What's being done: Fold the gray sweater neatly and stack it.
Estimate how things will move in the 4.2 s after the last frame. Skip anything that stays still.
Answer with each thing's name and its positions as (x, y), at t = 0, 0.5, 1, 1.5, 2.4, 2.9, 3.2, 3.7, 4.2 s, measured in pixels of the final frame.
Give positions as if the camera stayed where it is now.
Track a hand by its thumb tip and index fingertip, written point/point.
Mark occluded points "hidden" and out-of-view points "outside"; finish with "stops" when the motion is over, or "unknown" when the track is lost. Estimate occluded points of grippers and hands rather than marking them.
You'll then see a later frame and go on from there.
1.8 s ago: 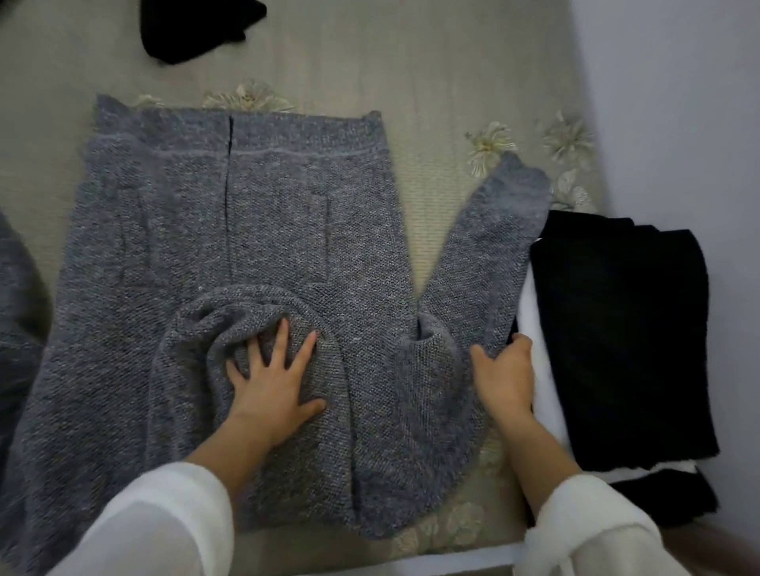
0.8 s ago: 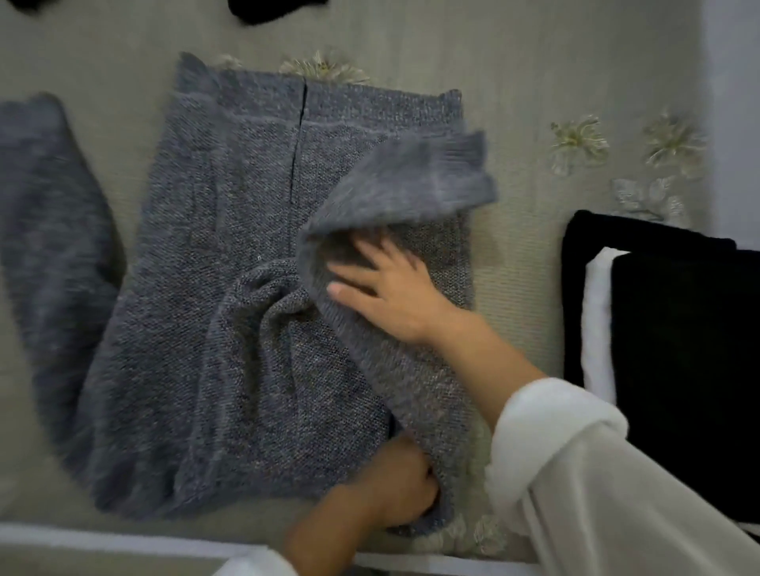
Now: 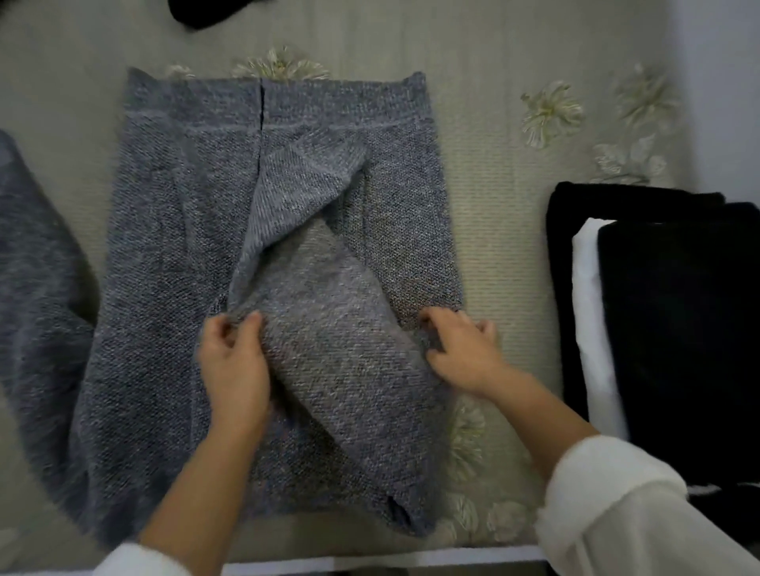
gray knit hooded sweater: (275, 297) (285, 289) (295, 281) (287, 296) (248, 311) (218, 310) (198, 308) (196, 311) (171, 317)
left hand: (257, 308)/(250, 314) (306, 276)/(275, 223) (238, 134)/(270, 138) (255, 230)/(190, 195) (192, 435)/(175, 389) outside outside outside outside
right hand: (427, 348)/(419, 325) (400, 324)/(410, 283) (359, 311)/(384, 285) (385, 305)/(397, 268) (271, 408)/(288, 357) (126, 451)/(155, 373) (120, 430)/(152, 348) (103, 476)/(98, 388) (83, 486)/(89, 405)

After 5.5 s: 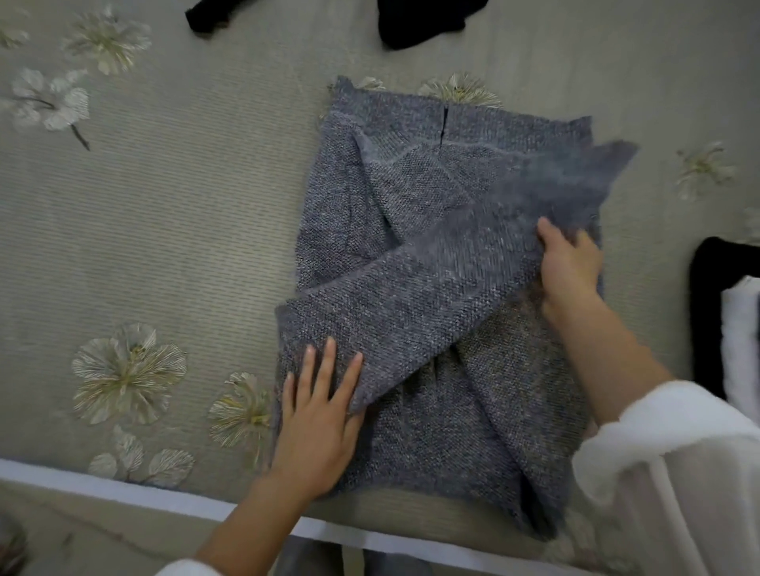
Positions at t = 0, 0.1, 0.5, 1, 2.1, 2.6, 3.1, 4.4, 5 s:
gray knit hooded sweater: (439, 297) (441, 297) (445, 294) (448, 303) (448, 339) (440, 452) (436, 376) (428, 343) (434, 354)
left hand: (364, 406)/(358, 352) (385, 414)/(374, 357) (375, 382)/(355, 332) (385, 432)/(370, 372) (343, 523)/(374, 493) (308, 556)/(322, 563) (350, 287)/(356, 276) (371, 293)/(353, 250) (312, 345)/(296, 333)
right hand: (535, 222)/(537, 219) (524, 267)/(534, 272) (437, 329)/(459, 269) (470, 428)/(491, 365) (527, 548)/(482, 500) outside (562, 325)/(554, 306) (528, 326)/(528, 299) (573, 382)/(576, 378)

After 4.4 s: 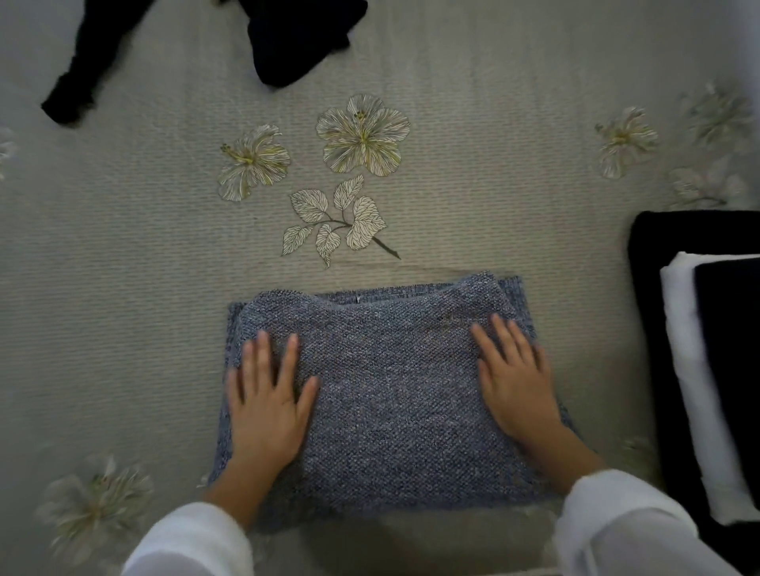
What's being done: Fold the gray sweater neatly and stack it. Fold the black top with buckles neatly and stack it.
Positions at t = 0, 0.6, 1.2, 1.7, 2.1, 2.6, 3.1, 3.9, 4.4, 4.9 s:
gray knit hooded sweater: (386, 398) (392, 393) (520, 492) (747, 426) outside (706, 358) (735, 267) stops
left hand: (312, 374)/(284, 331) (260, 455)/(244, 442) (440, 552)/(439, 511) outside outside outside outside outside/(156, 560) outside (95, 238)/(89, 209)
right hand: (477, 360)/(474, 327) (523, 422)/(527, 415) outside outside outside outside outside outside/(364, 568) (140, 441)/(169, 348) (216, 230)/(238, 191)

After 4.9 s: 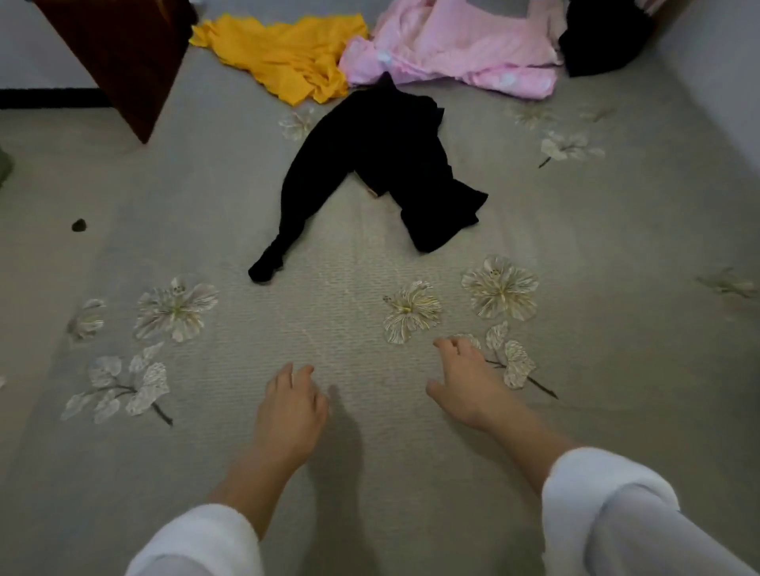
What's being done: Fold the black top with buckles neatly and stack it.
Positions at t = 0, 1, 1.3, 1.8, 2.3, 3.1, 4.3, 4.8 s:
black top with brown trim: (389, 148) (393, 186) (398, 251) (414, 401) (414, 496) (488, 549) (501, 429) (501, 481)
left hand: (317, 386)/(306, 358) (340, 343)/(321, 315) (332, 402)/(318, 367) (352, 457)/(325, 456) outside unknown
right hand: (427, 378)/(435, 341) (402, 313)/(392, 298) (397, 398)/(400, 398) outside outside unknown

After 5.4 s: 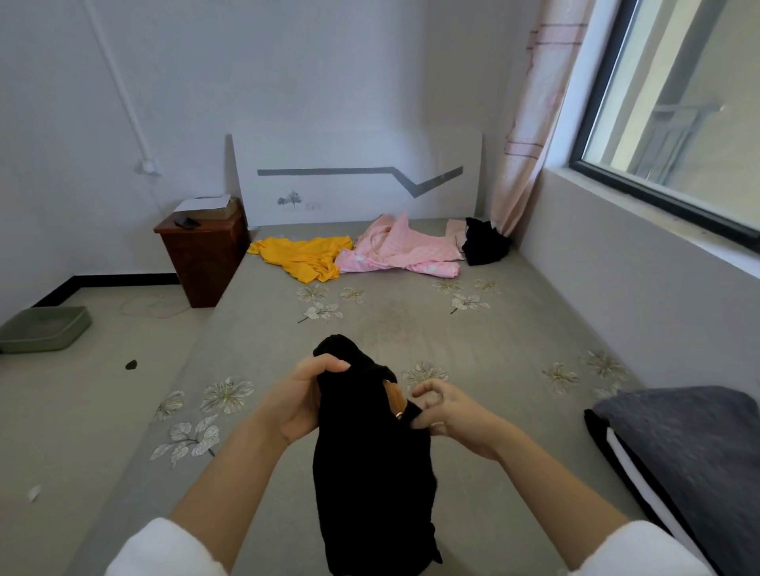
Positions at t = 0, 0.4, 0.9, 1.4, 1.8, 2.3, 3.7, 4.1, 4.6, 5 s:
black top with brown trim: (370, 457) (351, 429) (405, 448) (420, 433) (379, 393) (387, 379) (386, 422) (380, 385) (379, 312) (381, 463)
left hand: (354, 374)/(364, 369) (321, 387)/(335, 365) (394, 387)/(390, 376) (414, 388)/(410, 397) (370, 305)/(386, 317) (314, 344)/(316, 339) (299, 405)/(301, 385) (255, 321)/(255, 328) (250, 329)/(262, 310) (270, 540)/(268, 507)
right hand: (413, 429)/(408, 401) (427, 340)/(421, 354) (397, 290)/(393, 305) (418, 290)/(413, 301) (458, 268)/(455, 279) (465, 251)/(452, 259) (497, 393)/(501, 365) (499, 311)/(499, 312) (503, 323)/(486, 319) (495, 502)/(489, 476)

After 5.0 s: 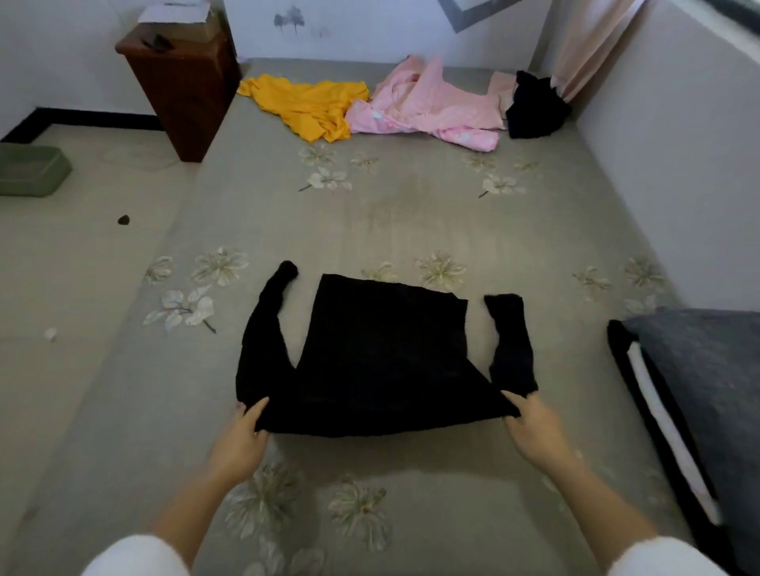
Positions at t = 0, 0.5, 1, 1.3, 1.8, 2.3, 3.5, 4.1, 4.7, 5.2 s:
black top with brown trim: (386, 359) (384, 398) (382, 396) (381, 408) (384, 390) (388, 375) (377, 373) (372, 381) (379, 381) (379, 383)
left hand: (264, 425)/(263, 392) (304, 486)/(295, 464) (339, 488)/(337, 484) (337, 547)/(338, 542) (355, 323)/(356, 317) (334, 291)/(334, 294) (380, 359)/(375, 337) (444, 420)/(438, 389) (476, 451)/(483, 418) (472, 465)/(467, 428)
right hand: (507, 414)/(505, 387) (456, 483)/(462, 454) (436, 480)/(437, 474) (426, 556)/(419, 560) (459, 335)/(459, 329) (462, 309)/(467, 312) (445, 365)/(449, 343) (541, 389)/(564, 385) (569, 396)/(560, 396) (397, 358)/(393, 337)

